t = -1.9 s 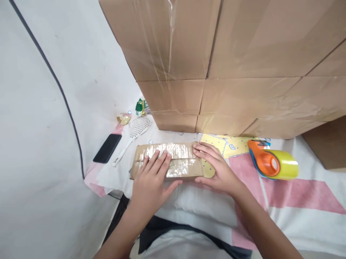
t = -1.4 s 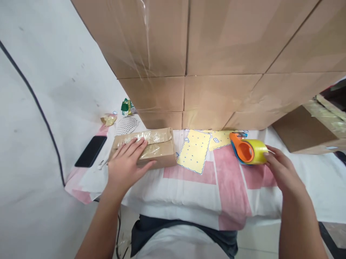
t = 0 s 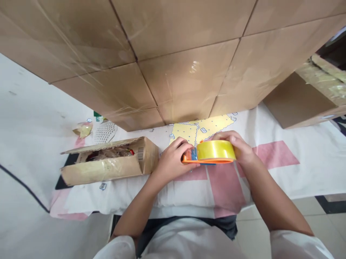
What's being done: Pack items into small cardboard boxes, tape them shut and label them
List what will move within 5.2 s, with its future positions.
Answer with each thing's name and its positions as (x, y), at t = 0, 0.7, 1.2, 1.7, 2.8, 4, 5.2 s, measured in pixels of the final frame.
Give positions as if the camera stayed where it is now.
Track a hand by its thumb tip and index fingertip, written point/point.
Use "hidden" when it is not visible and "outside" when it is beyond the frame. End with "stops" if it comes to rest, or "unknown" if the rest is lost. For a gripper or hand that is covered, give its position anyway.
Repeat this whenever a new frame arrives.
orange and blue tape dispenser with yellow roll: (210, 153) (205, 142) (210, 140) (208, 142) (215, 138) (213, 137) (221, 140)
strip of clear tape: hidden hidden (207, 165) (208, 171) (211, 170) (209, 164) (211, 171)
left hand: (199, 164)/(194, 150) (202, 159)/(201, 161) (204, 157)/(203, 162) (214, 168)/(204, 158) (211, 171)/(205, 151) (211, 171)/(208, 175) (213, 175)/(210, 182)
right hand: (229, 134)/(215, 141) (207, 143)/(199, 145) (223, 135)/(214, 146) (202, 136)/(208, 141) (221, 125)/(217, 134) (220, 131)/(215, 141) (239, 122)/(220, 134)

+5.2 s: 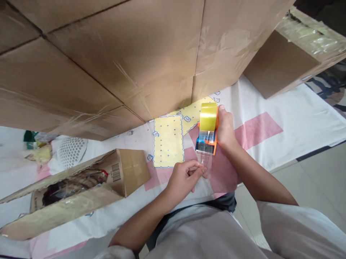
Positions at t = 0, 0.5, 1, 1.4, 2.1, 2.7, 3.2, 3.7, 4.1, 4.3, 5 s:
small taped cardboard box: (77, 193) (77, 193) (77, 193) (77, 193) (77, 193) (77, 193) (86, 188) (85, 186) (86, 186) (86, 186) (90, 184)
orange and blue tape dispenser with yellow roll: (208, 127) (196, 135) (196, 138) (207, 119) (204, 144) stops
strip of clear tape: (204, 163) (193, 164) (197, 165) (186, 159) (193, 189) (128, 198) (70, 207) (69, 207) (89, 189) (43, 222) (99, 180)
left hand: (206, 167)/(205, 174) (198, 161)/(195, 163) (202, 162)/(205, 162) (189, 156)/(182, 145) (183, 191)/(172, 173) (104, 225)/(76, 229) (112, 192)/(70, 184) (112, 191)/(70, 184) (113, 192)/(81, 183) (114, 190)/(68, 187) (113, 192)/(99, 181)
right hand: (224, 104)/(206, 120) (206, 122)/(189, 127) (210, 120)/(195, 132) (208, 121)/(207, 121) (205, 196)/(201, 181) (113, 244)/(137, 244) (63, 189)/(84, 190) (70, 197)/(85, 195) (84, 172)/(93, 175) (29, 215)/(61, 202) (94, 168)/(102, 172)

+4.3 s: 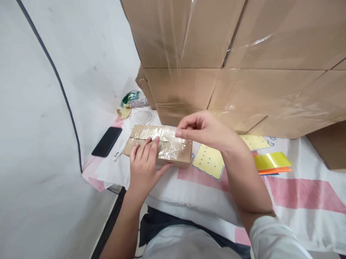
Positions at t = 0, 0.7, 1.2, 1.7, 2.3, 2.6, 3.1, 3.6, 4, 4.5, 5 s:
small taped cardboard box: (159, 145) (159, 146) (159, 147) (159, 145) (163, 145) (165, 143) (168, 143) (168, 143) (170, 142) (176, 141) (179, 142)
orange and blue tape dispenser with yellow roll: (270, 164) (270, 164) (270, 164) (270, 164) (270, 164) (273, 172) (330, 173) (330, 176) stops
left hand: (171, 160)/(159, 138) (170, 160)/(169, 147) (170, 161)/(168, 149) (170, 162)/(179, 157) (178, 163)/(180, 153) (179, 159)/(179, 149) (176, 156)/(179, 147) (175, 156)/(178, 147) (176, 157)/(177, 148) (182, 161)/(182, 151) (218, 182)/(218, 181)
right hand: (174, 137)/(178, 141) (178, 137)/(180, 142) (179, 127)/(190, 117) (168, 132)/(177, 136) (215, 126)/(212, 133) (272, 156)/(281, 172) (345, 160)/outside (263, 148)/(256, 146) (237, 145)/(232, 145) (242, 141)/(238, 144) (247, 145)/(245, 147)

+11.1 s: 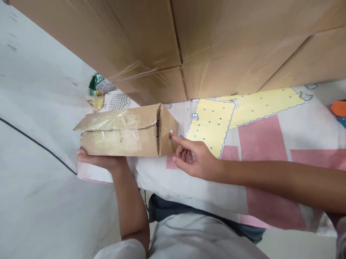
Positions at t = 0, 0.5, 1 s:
right hand: (175, 158)/(167, 135) (177, 155)/(168, 146) (181, 149)/(169, 147)

